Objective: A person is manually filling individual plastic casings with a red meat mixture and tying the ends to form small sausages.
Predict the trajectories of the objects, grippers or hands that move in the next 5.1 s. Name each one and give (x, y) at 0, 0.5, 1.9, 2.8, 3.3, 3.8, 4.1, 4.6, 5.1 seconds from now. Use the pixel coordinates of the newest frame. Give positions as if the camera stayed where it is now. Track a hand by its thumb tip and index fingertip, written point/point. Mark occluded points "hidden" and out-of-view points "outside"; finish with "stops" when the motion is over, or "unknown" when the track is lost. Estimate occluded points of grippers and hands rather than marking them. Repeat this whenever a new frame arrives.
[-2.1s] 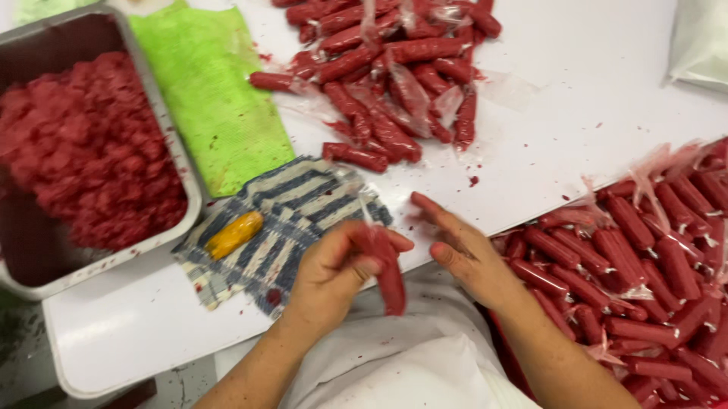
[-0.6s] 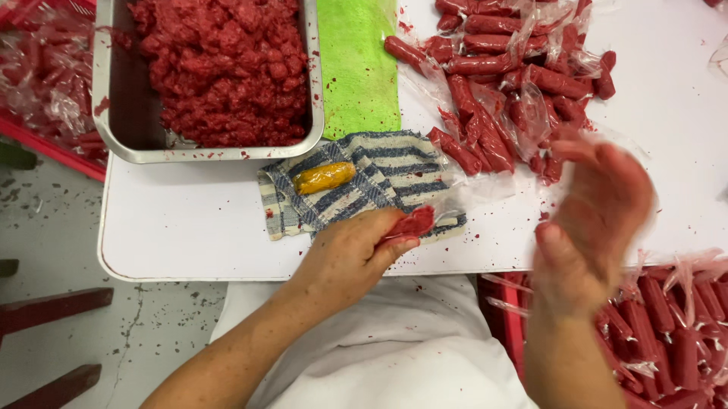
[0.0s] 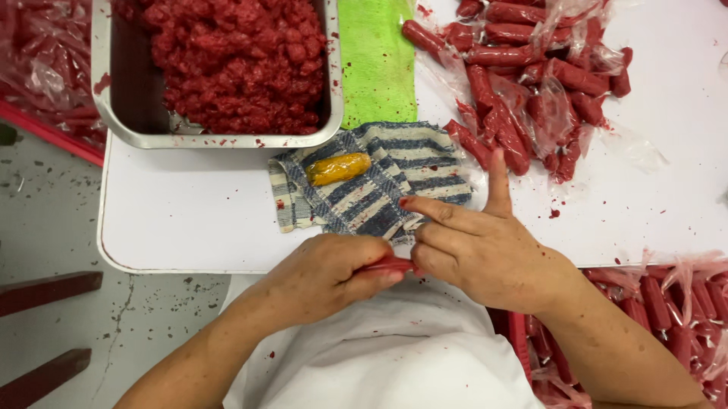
red sausage in plastic casing: (384, 266) (330, 270) (375, 230) (418, 310) (407, 205) (407, 224) (417, 221) (433, 213) (343, 231)
left hand: (398, 277)/(365, 279) (335, 283)/(313, 288) (391, 233)/(389, 221) (417, 274)/(425, 276) (408, 238)/(406, 257) (425, 255)/(414, 215) (435, 243)/(405, 215) (416, 216)/(417, 203) (315, 237)/(321, 226)
right hand: (419, 243)/(435, 259) (388, 254)/(419, 214) (441, 221)/(433, 227) (474, 287)/(465, 289) (433, 246)/(428, 248) (427, 228)/(417, 237) (430, 235)/(413, 218) (409, 218)/(438, 189) (386, 226)/(383, 187)

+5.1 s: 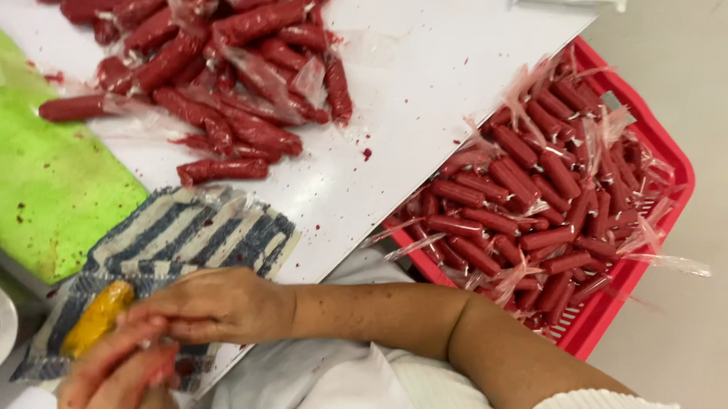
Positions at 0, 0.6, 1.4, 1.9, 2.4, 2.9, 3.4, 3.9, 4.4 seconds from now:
red sausage in plastic casing: (171, 352) (501, 162) hidden hidden hidden hidden hidden hidden hidden
red sausage in plastic casing: (259, 20) (248, 19) (233, 17) (221, 175) (208, 304) (180, 357) outside outside outside
left hand: (175, 359)/(172, 345) (169, 297)/(155, 258) (222, 291)/(235, 272) (161, 276)/(119, 235) (208, 326)/(207, 314) (209, 356)/(181, 353) outside unknown
right hand: (174, 339)/(131, 313) (523, 172)/(507, 177) (259, 24)/(209, 14) (228, 76)/(232, 83) (250, 278)/(134, 295) (168, 341)/(178, 338) outside outside outside

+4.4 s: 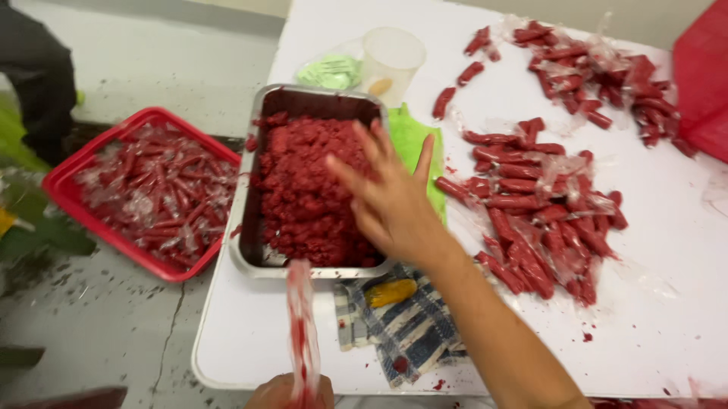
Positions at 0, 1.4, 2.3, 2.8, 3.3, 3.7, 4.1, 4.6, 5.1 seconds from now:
yellow plastic-wrapped pricking tool: (391, 293) (391, 293) (391, 293) (391, 293) (423, 321) (453, 322) (455, 321) (457, 325) hidden
red sausage in plastic casing: (303, 392) (459, 356) (448, 328) (468, 347) (480, 309) (476, 308) (475, 308) (474, 306) (499, 338)
left hand: outside (426, 405)/outside (478, 361)/(483, 372) (464, 353)/(461, 352) (423, 336)/(415, 314) (441, 329)/(442, 319) (448, 327)/(443, 316) (453, 335)/(446, 320) (503, 363)/(492, 296)
right hand: (349, 193)/(333, 155) (435, 402)/(435, 405) (481, 337)/(475, 347) (478, 353)/(478, 362) (500, 303)/(504, 296) (499, 303)/(502, 296) (500, 301)/(503, 294) (500, 300)/(501, 293) (500, 350)/(491, 337)

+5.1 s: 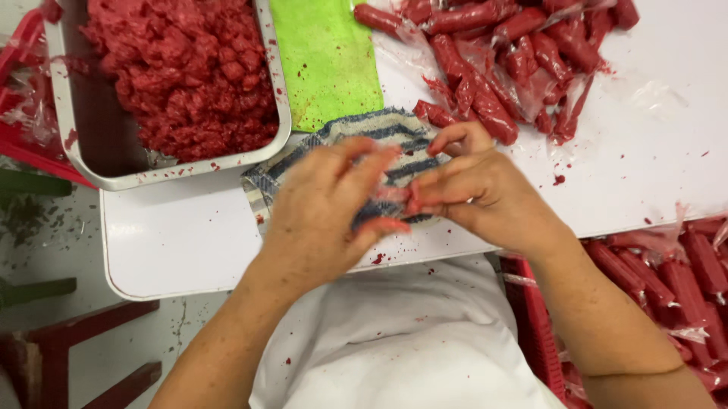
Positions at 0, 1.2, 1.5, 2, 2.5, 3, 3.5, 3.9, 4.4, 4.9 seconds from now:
red sausage in plastic casing: (412, 200) (428, 202) (424, 249) (654, 272) hidden hidden hidden hidden hidden hidden
red sausage in plastic casing: (566, 119) (566, 119) (566, 119) (566, 119) (566, 119) (567, 117) (656, 103) (462, 213) (444, 211) (419, 216)
left hand: (409, 229)/(393, 150) (421, 200)/(418, 191) (433, 251)/(449, 253) (392, 205)/(381, 202) (421, 214)/(427, 203) (403, 224)/(412, 217) (405, 217)/(409, 208) (461, 230)/(467, 202) (425, 239)/(399, 179) (446, 165)/(458, 177)
right hand: (420, 213)/(409, 201) (413, 207)/(444, 178) (430, 243)/(392, 213) (690, 312)/(683, 303) (708, 241)/(711, 212) (611, 125)/(583, 110) outside/(718, 105) (607, 109)/(571, 94) (471, 193)/(456, 208) (421, 218)/(405, 227)

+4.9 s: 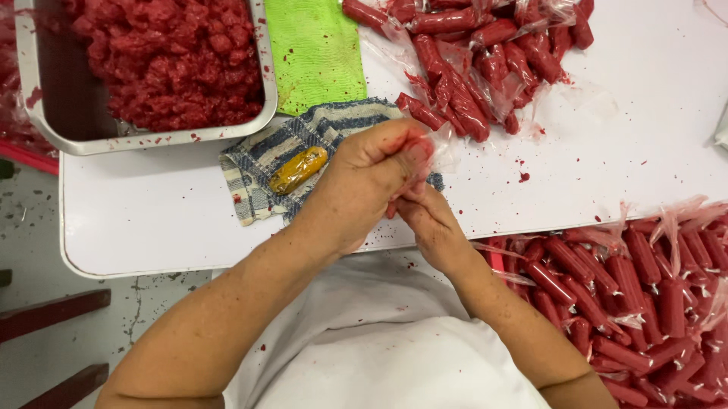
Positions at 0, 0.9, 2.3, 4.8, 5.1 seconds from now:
red sausage in plastic casing: (400, 195) (400, 189) (344, 182) (368, 244) (695, 289)
left hand: (429, 144)/(438, 157) (401, 199)/(400, 210) (392, 214)/(395, 221) (366, 194)/(376, 197) (396, 229)/(411, 204)
right hand: (399, 203)/(384, 211) (400, 200)/(363, 147) (388, 189)/(385, 189) (400, 243)/(376, 245) (649, 311)/(666, 295)

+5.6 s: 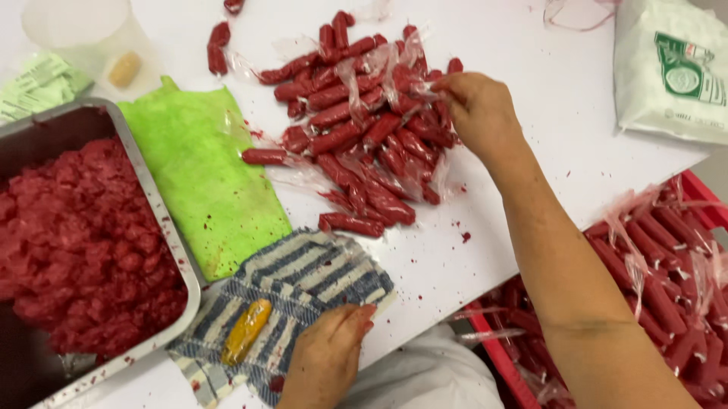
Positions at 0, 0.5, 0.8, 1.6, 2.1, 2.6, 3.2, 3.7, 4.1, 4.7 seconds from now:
red sausage in plastic casing: hidden hidden (456, 158) (365, 317) (360, 305) (342, 361) (332, 348) (350, 381) (328, 405) (294, 371)
red sausage in plastic casing: hidden hidden (450, 98) (460, 129) stops
left hand: (363, 326)/(368, 311) (365, 319)/(375, 328) (360, 325)/(369, 310) (389, 325)/(354, 272) (356, 313)/(353, 289) (343, 271)/(325, 303) outside/(289, 394) outside (333, 391)/(358, 398) (289, 365)/(290, 385)
right hand: (446, 97)/(434, 91) (418, 52)/(416, 41) (431, 130)/(444, 121) (400, 259)/(383, 279) (355, 285)/(346, 290) (359, 325)/(356, 341) (329, 345)/(326, 354) outside (357, 362)/(360, 356) (301, 366)/(298, 380)

